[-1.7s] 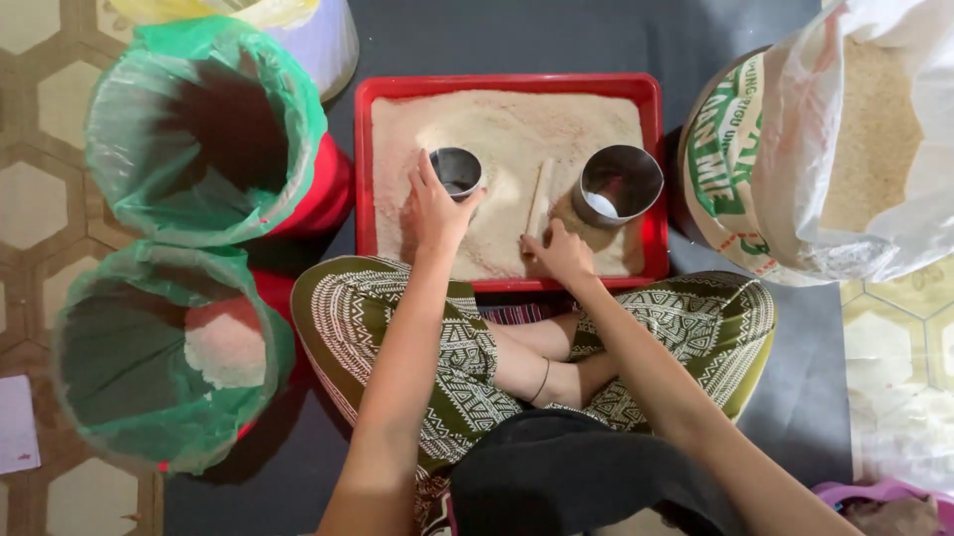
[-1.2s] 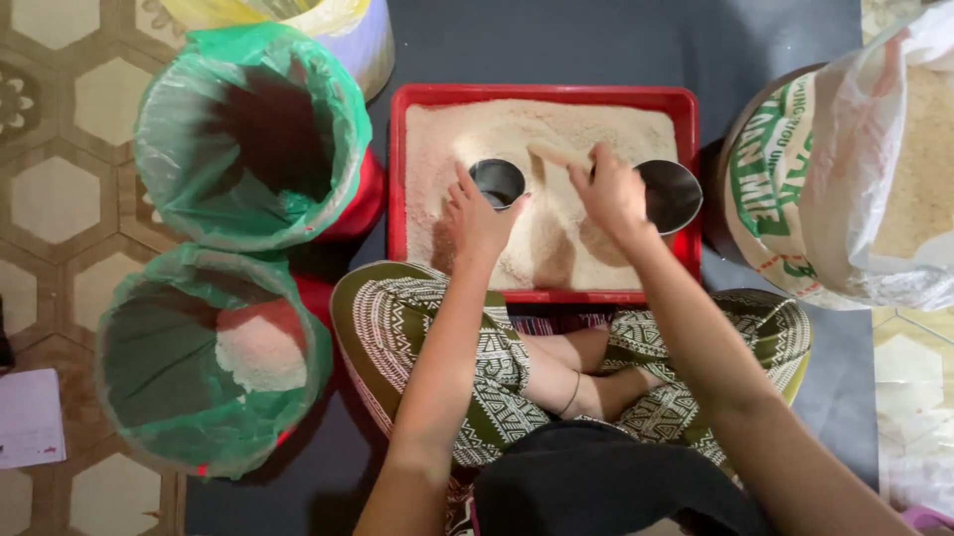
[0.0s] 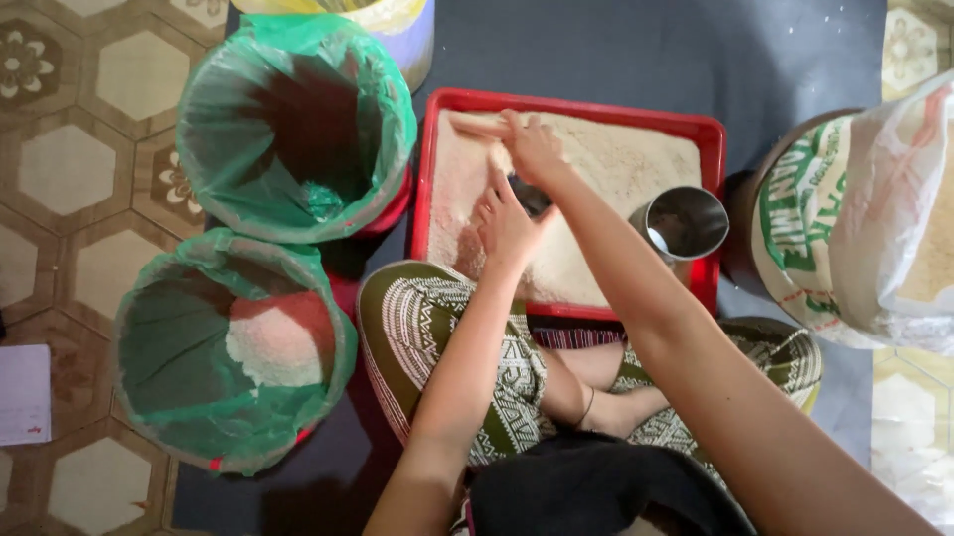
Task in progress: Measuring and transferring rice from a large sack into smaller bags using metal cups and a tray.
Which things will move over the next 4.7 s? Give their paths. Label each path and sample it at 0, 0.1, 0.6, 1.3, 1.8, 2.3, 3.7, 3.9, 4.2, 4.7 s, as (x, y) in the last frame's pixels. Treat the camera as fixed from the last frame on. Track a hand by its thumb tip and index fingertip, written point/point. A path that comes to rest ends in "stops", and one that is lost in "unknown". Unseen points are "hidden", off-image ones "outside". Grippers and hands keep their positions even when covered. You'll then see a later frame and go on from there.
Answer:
small steel cup: (528, 195) (530, 191) (528, 195) (525, 162) (537, 186) (546, 284) stops
left hand: (557, 207)/(494, 162) (556, 204)/(498, 168) (544, 211)/(522, 204) (544, 186)/(517, 185) (542, 210)/(524, 201) (685, 302)/(683, 252) unknown
right hand: (504, 141)/(503, 117) (532, 136)/(533, 101) (538, 279)/(538, 276) (478, 257)/(479, 244) (540, 266)/(537, 234) (630, 271)/(630, 267) (600, 304)/(609, 294) (593, 312)/(604, 291) (566, 323)/(563, 296) (565, 311)/(562, 300)

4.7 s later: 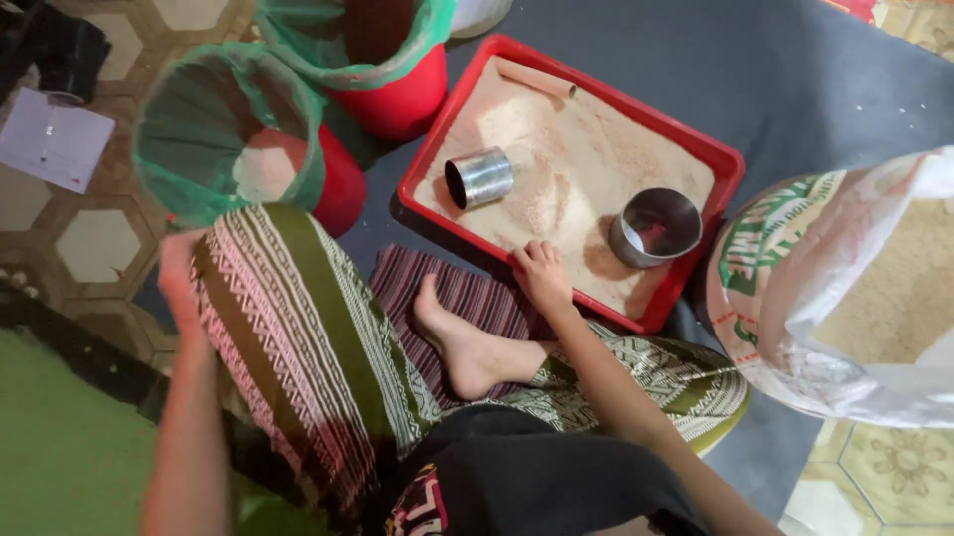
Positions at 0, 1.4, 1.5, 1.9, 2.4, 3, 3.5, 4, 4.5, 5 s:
small steel cup: (479, 179) (479, 179) (479, 179) (475, 196) (480, 194) (481, 191) (502, 172) (516, 153) (509, 161) (499, 164)
large steel mug with handle: (656, 228) (656, 228) (656, 228) (656, 228) (656, 228) (609, 218) (624, 208) (655, 188) stops
left hand: (214, 257)/(217, 241) (403, 185)/(405, 177) (458, 186)/(459, 174) (460, 197)/(500, 171) (490, 199)/(488, 167) (496, 189)/(487, 149) (511, 197)/(498, 147) (522, 144)/(495, 134) (519, 158)/(500, 126) (564, 283)/(562, 285)
right hand: (516, 265)/(516, 252) (569, 291)/(583, 285) (563, 297)/(579, 297) (556, 311)/(569, 303) (655, 265)/(669, 273) (594, 217)/(653, 220) (595, 215)/(662, 201) (608, 200)/(669, 180) (602, 202)/(664, 184) (605, 205)/(665, 187)

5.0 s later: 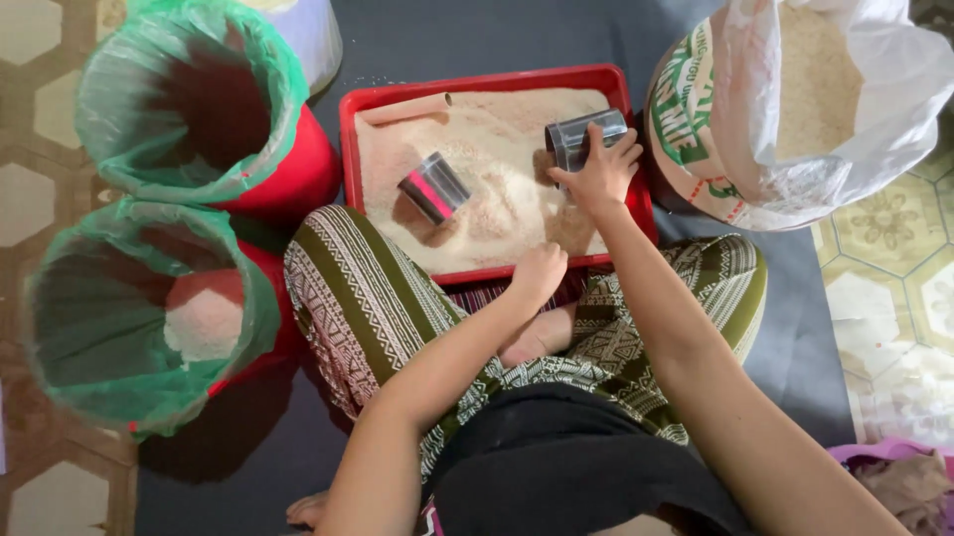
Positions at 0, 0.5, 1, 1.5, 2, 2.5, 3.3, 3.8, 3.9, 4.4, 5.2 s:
small steel cup: (434, 189) (434, 189) (434, 189) (434, 189) (434, 189) (434, 189) (457, 199) (463, 142) (444, 139) (488, 178) (481, 183)
large steel mug with handle: (586, 140) (585, 138) (584, 140) (583, 143) (584, 142) (585, 141) (544, 164) (545, 170) (554, 166) (564, 122) (519, 128)
left hand: (554, 258)/(553, 262) (553, 260)/(550, 262) (550, 264)/(549, 264) (548, 264)/(545, 267) (551, 261)/(546, 265) (545, 265)/(545, 267) (469, 174)/(452, 176) (469, 137)/(454, 141) (470, 141)/(458, 137) (519, 205)/(505, 180) (441, 204)/(426, 195)
right hand: (549, 172)/(591, 128) (554, 167)/(593, 124) (557, 168)/(591, 123) (553, 170)/(590, 121) (552, 169)/(591, 116) (551, 168)/(591, 113) (510, 185)/(550, 146) (543, 164)/(581, 151) (555, 159)/(592, 145) (554, 144)/(596, 99) (513, 180)/(533, 122)

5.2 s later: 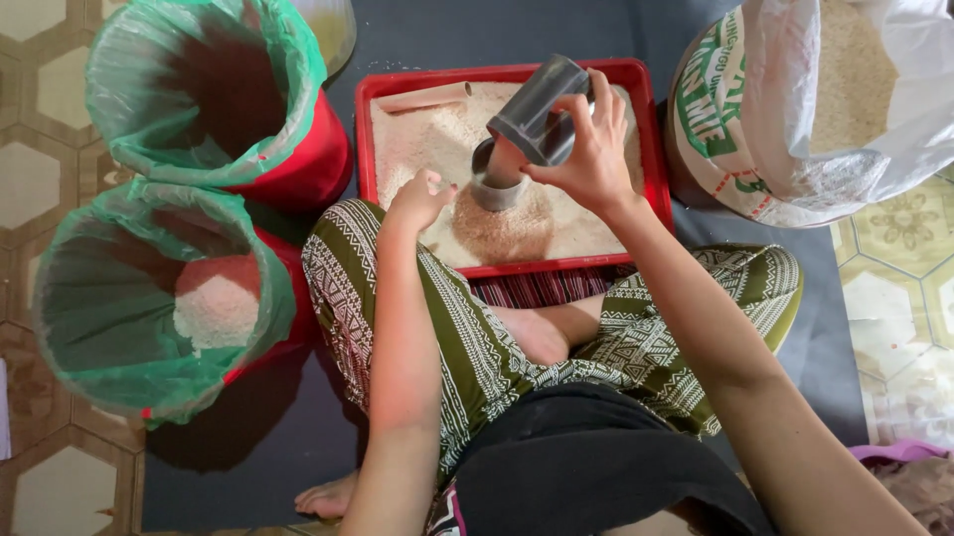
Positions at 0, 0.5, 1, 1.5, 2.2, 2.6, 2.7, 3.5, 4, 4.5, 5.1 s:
large steel mug with handle: (541, 112) (534, 105) (520, 122) (523, 139) (577, 191) (595, 149) (587, 138) (543, 128) (539, 130) (557, 143) (606, 180)
wooden leveling tube: (423, 98) (423, 98) (423, 98) (423, 98) (423, 98) (423, 98) (423, 98) (433, 84) (438, 106) (461, 64) (510, 158)
left hand: (452, 190)/(436, 181) (454, 188)/(438, 181) (454, 189)/(439, 181) (453, 188)/(438, 180) (461, 185)/(441, 177) (440, 138)/(420, 119) (435, 123)/(416, 96) (438, 101)/(426, 73) (448, 117)/(431, 94) (473, 79)/(467, 57) (525, 163)/(529, 145)
right hand: (530, 167)/(555, 106) (525, 163)/(548, 105) (521, 180)/(535, 124) (534, 197)/(535, 140) (551, 223)/(592, 192) (571, 188)/(622, 152) (557, 183)/(611, 141) (534, 188)/(564, 137) (535, 193)/(562, 144) (544, 200)/(565, 171) (581, 206)/(631, 185)

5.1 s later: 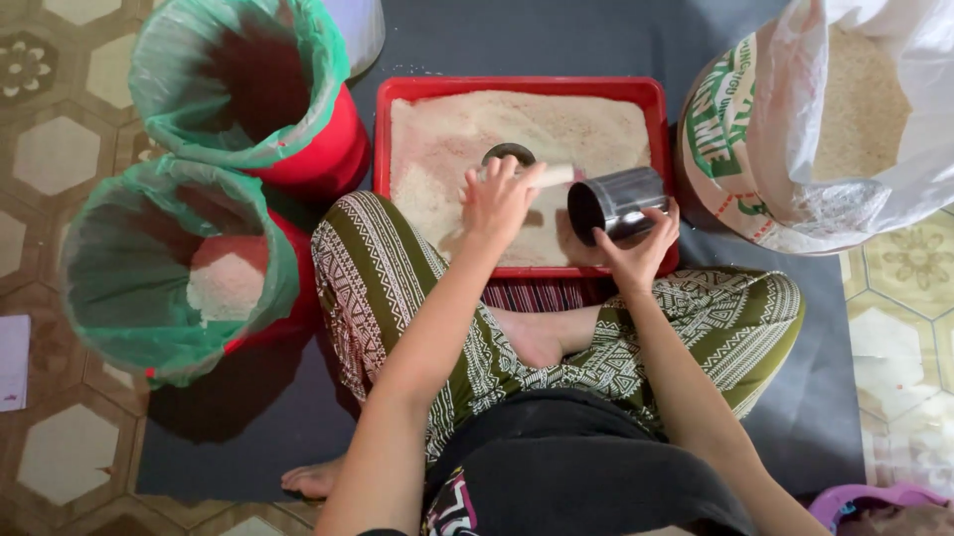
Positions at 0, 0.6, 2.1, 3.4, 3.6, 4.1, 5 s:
small steel cup: (508, 164) (503, 170) (128, 256) (118, 267) (112, 270) (88, 290) (79, 298)
wooden leveling tube: (525, 177) (488, 231) stops
left hand: (539, 184)/(544, 167) (534, 191)/(506, 132) (193, 210)/(172, 234) (165, 232)/(185, 227) (161, 236)/(184, 247) (153, 264)/(166, 257) (145, 281)/(166, 279)
right hand: (591, 228)/(641, 212) (655, 199)/(661, 203) (667, 214)/(659, 213) stops

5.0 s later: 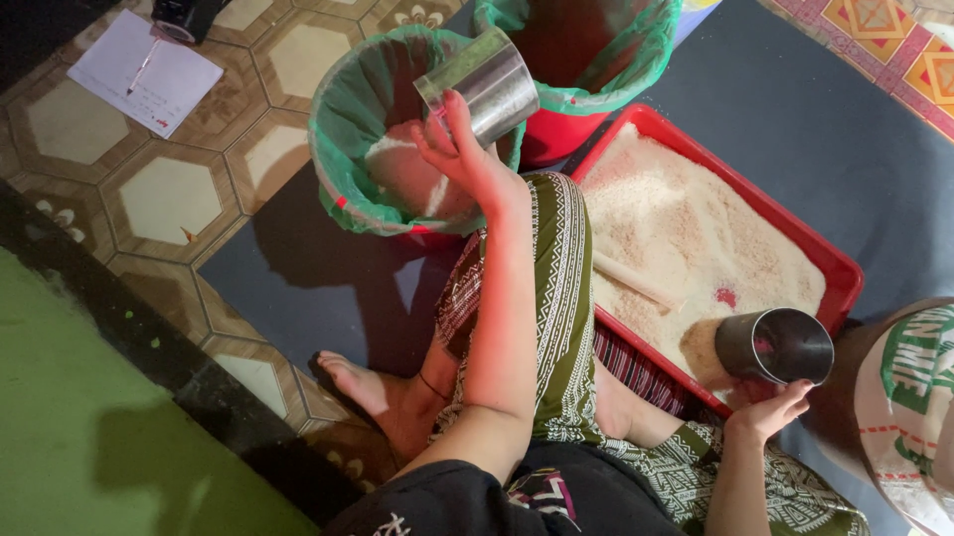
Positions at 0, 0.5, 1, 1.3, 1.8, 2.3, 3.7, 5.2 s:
small steel cup: (477, 89) (458, 87) (442, 85) (441, 86) (438, 95) (439, 95) (430, 93) (708, 252)
left hand: (451, 109)/(421, 117) (431, 114)/(412, 118) (409, 109)/(412, 96) (409, 109)/(409, 96) (401, 113)/(413, 95) (401, 114)/(412, 98) (391, 120)/(406, 99) (704, 287)/(731, 226)
right hand: (812, 384)/(794, 378) (811, 384)/(793, 377) (810, 383)/(791, 377) (809, 383)/(791, 376) (811, 384)/(790, 377) (810, 385)/(790, 378) (805, 385)/(788, 380) (863, 522)/outside

